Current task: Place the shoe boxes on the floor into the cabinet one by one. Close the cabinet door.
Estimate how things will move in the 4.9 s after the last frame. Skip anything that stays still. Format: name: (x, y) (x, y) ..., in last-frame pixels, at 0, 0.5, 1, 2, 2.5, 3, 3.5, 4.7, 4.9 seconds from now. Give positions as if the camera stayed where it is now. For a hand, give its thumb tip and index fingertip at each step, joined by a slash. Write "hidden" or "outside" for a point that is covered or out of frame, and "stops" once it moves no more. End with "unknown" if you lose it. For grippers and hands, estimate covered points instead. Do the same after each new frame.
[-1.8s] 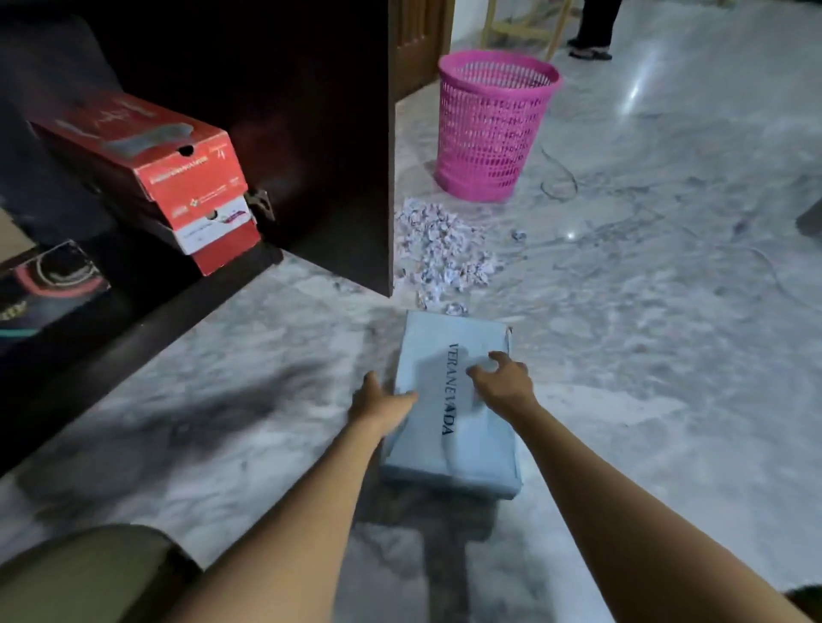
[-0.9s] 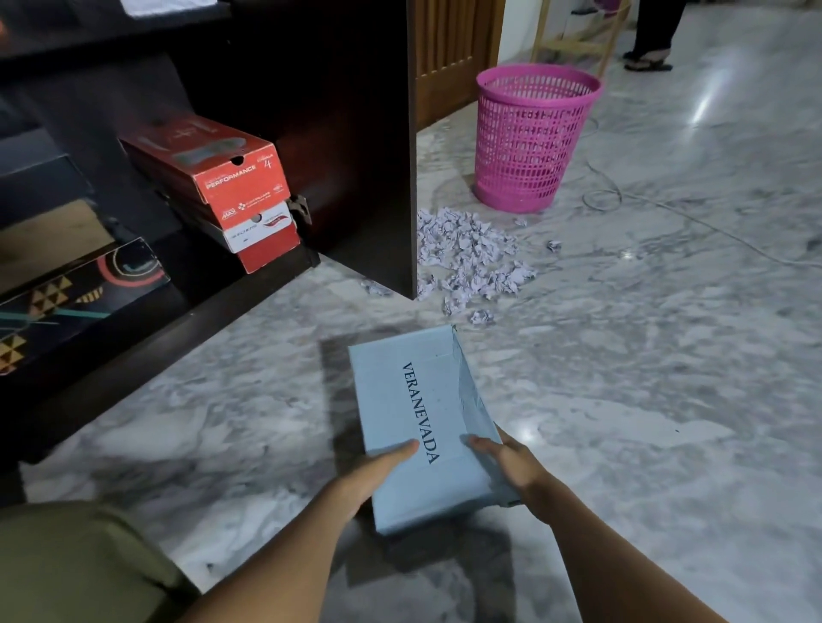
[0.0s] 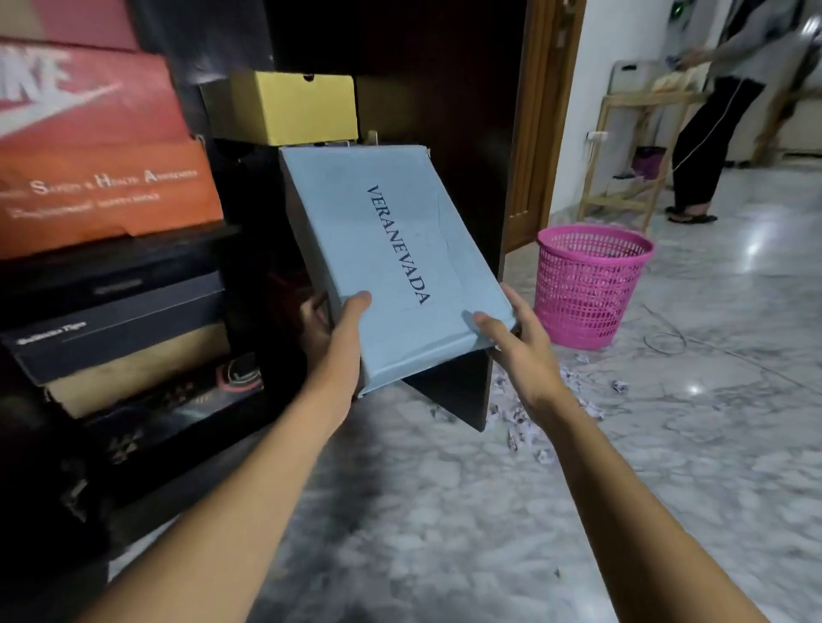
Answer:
light blue shoe box: (389, 263) (314, 4) outside outside outside outside hidden hidden hidden
dark wooden cabinet door: (443, 141) (443, 141) (443, 141) (443, 141) outside outside outside (277, 17) (277, 17)
left hand: (365, 296)/(340, 293) (311, 19)/(305, 73) outside outside outside outside outside outside outside
right hand: (473, 312)/(491, 282) (431, 83)/(494, 43) outside (332, 1)/outside outside outside outside outside outside

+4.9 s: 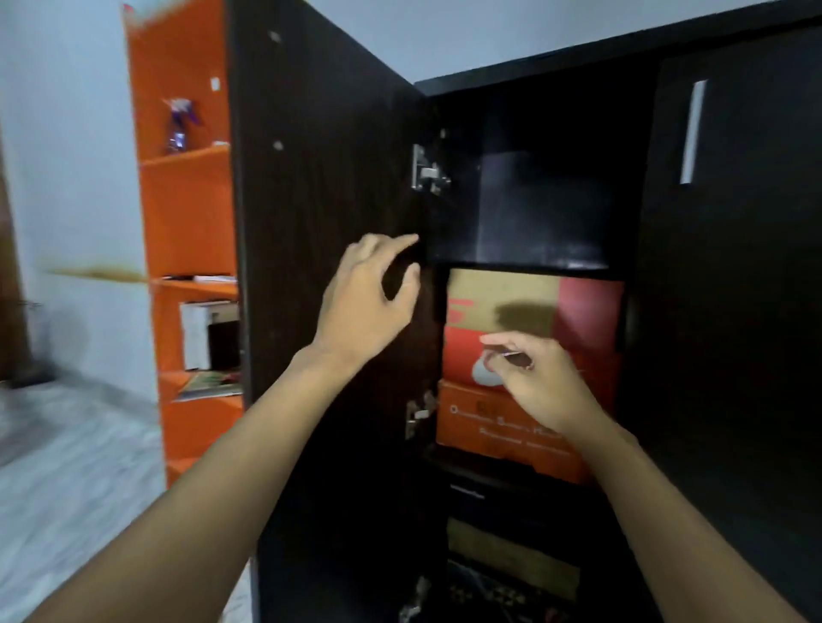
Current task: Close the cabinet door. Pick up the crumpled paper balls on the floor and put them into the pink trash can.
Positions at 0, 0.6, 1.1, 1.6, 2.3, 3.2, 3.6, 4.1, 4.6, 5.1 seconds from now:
dark wooden cabinet door: (334, 334) (353, 330) (484, 334) (503, 314) (490, 319) (490, 319) hidden hidden hidden hidden
left hand: (414, 269)/(412, 240) (297, 252)/(309, 241) (541, 285)/(534, 230) (571, 321)/(572, 270) (573, 349)/(571, 285) outside outside outside outside outside
right hand: (485, 356)/(476, 345) (350, 395)/(346, 345) (516, 398)/(552, 322) (593, 380)/(598, 339) (614, 402)/(617, 347) outside unknown

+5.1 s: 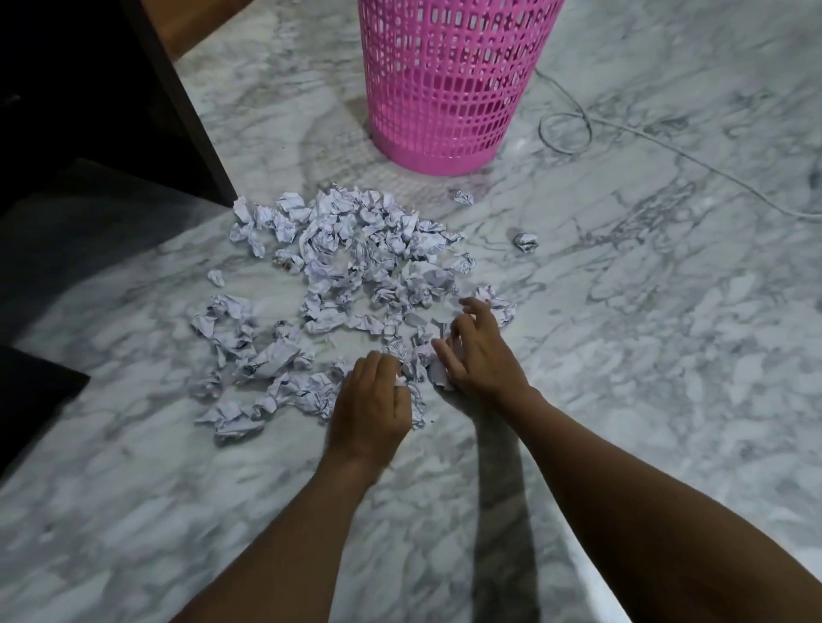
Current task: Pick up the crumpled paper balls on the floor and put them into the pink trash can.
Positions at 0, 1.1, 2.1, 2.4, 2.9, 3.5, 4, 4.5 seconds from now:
handful of crumpled paper balls: (396, 385) (399, 380) (426, 331) (429, 332) (421, 330) (453, 298) (452, 299) (445, 227)
handful of crumpled paper balls: (452, 349) (428, 371) (551, 299) (501, 322) (485, 283) (530, 223) (506, 247) (506, 202)
left hand: (393, 383)/(392, 380) (407, 398)/(397, 370) (436, 327)/(420, 310) (439, 345)/(427, 328) (431, 330)/(419, 320) (463, 321)/(457, 298) (456, 317)/(456, 303) (463, 240)/(454, 246)
right hand: (434, 343)/(453, 333) (428, 373)/(420, 357) (540, 293)/(540, 288) (489, 331)/(497, 301) (470, 289)/(481, 269) (523, 228)/(533, 224) (502, 252)/(511, 243) (498, 211)/(497, 215)

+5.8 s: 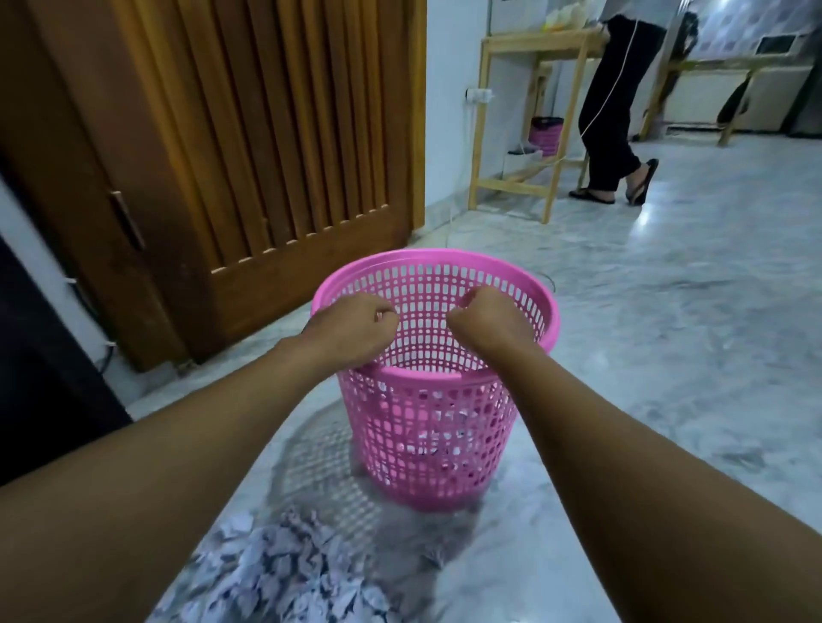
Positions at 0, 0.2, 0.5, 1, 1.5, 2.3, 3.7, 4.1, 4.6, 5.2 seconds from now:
pink plastic trash can: (434, 375) (434, 378) (415, 403) (386, 424) stops
left hand: (393, 309)/(401, 328) (366, 393)/(370, 366) (320, 402)/(334, 377) (191, 598)/(183, 540) outside outside outside outside outside outside
right hand: (457, 308)/(457, 314) (385, 354)/(399, 382) (366, 412)/(372, 395) outside/(329, 592) (405, 579)/(419, 554) outside outside outside outside outside

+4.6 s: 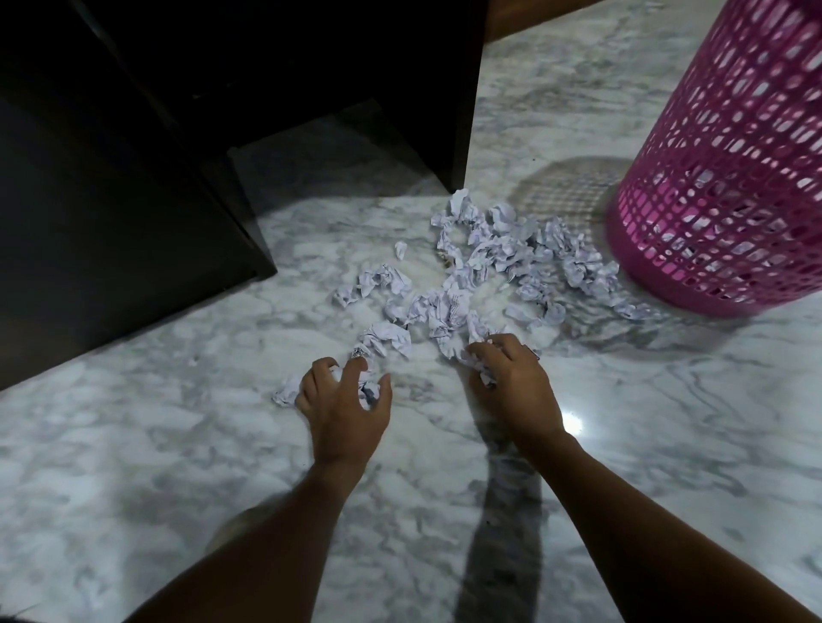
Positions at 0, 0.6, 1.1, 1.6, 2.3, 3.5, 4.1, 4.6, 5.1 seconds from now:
handful of crumpled paper balls: (360, 388) (380, 349) (398, 327) (408, 319) (491, 57) hidden hidden hidden hidden
handful of crumpled paper balls: (483, 362) (473, 304) (439, 310) (451, 314) outside hidden hidden hidden hidden
handful of crumpled paper balls: hidden (288, 382) (288, 382) (288, 382) hidden hidden hidden (292, 383) (374, 380)
handful of crumpled paper balls: hidden hidden hidden hidden hidden hidden (473, 292) (435, 336) (452, 274)
left hand: (379, 378)/(363, 371) (397, 350)/(391, 338) (413, 337)/(398, 284) (417, 336)/(403, 319) (507, 95)/(494, 94) outside (402, 250)/(364, 220) (307, 394)/(307, 370) (404, 378)/(395, 381)
right hand: (470, 370)/(473, 351) (462, 309)/(461, 278) (425, 327)/(434, 295) (445, 335)/(435, 315) (571, 63)/(574, 3) outside (489, 299)/(484, 276) (433, 345)/(426, 333) (432, 274)/(448, 254)

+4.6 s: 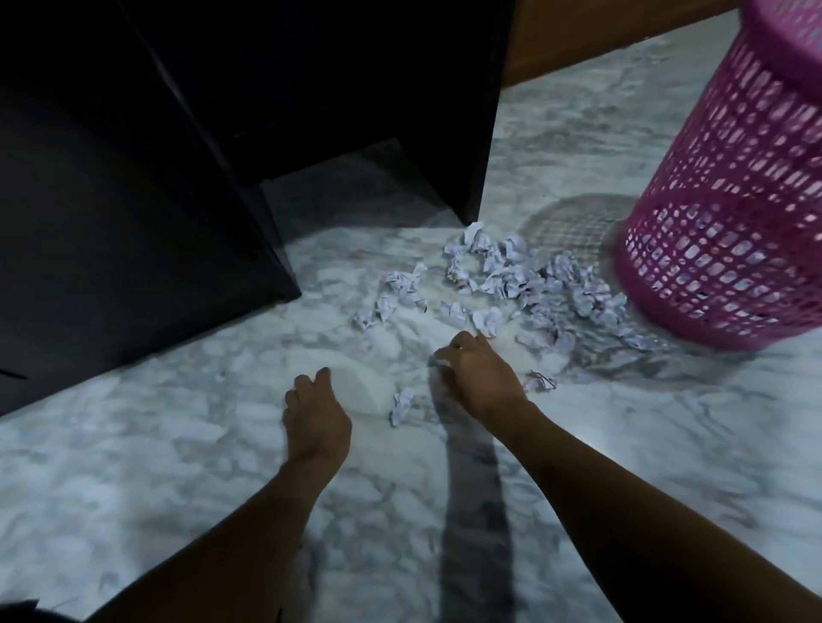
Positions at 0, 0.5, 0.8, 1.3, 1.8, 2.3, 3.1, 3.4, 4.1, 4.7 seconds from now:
handful of crumpled paper balls: (312, 401) (391, 400) (378, 322) (376, 306) (373, 304) (377, 306) (495, 339) (493, 343) (529, 356) (532, 329)
handful of crumpled paper balls: (450, 360) (467, 300) (466, 298) (434, 283) (413, 271) (448, 272) (532, 388) (533, 395) (572, 337) (625, 302)
left hand: (325, 412)/(326, 389) (420, 399)/(411, 402) (388, 323)/(384, 320) (391, 313)/(394, 305) (379, 313)/(384, 309) (379, 295)/(382, 302) (504, 343)/(502, 337) (502, 348)/(494, 341) (536, 354)/(540, 340) (543, 332)/(527, 329)
right hand: (447, 368)/(440, 356) (448, 301)/(463, 282) (445, 310)/(458, 302) (448, 284)/(430, 268) (407, 281)/(409, 275) (420, 264)/(433, 271) (499, 395)/(520, 370) (520, 400)/(526, 391) (550, 340)/(553, 332) (607, 300)/(629, 288)

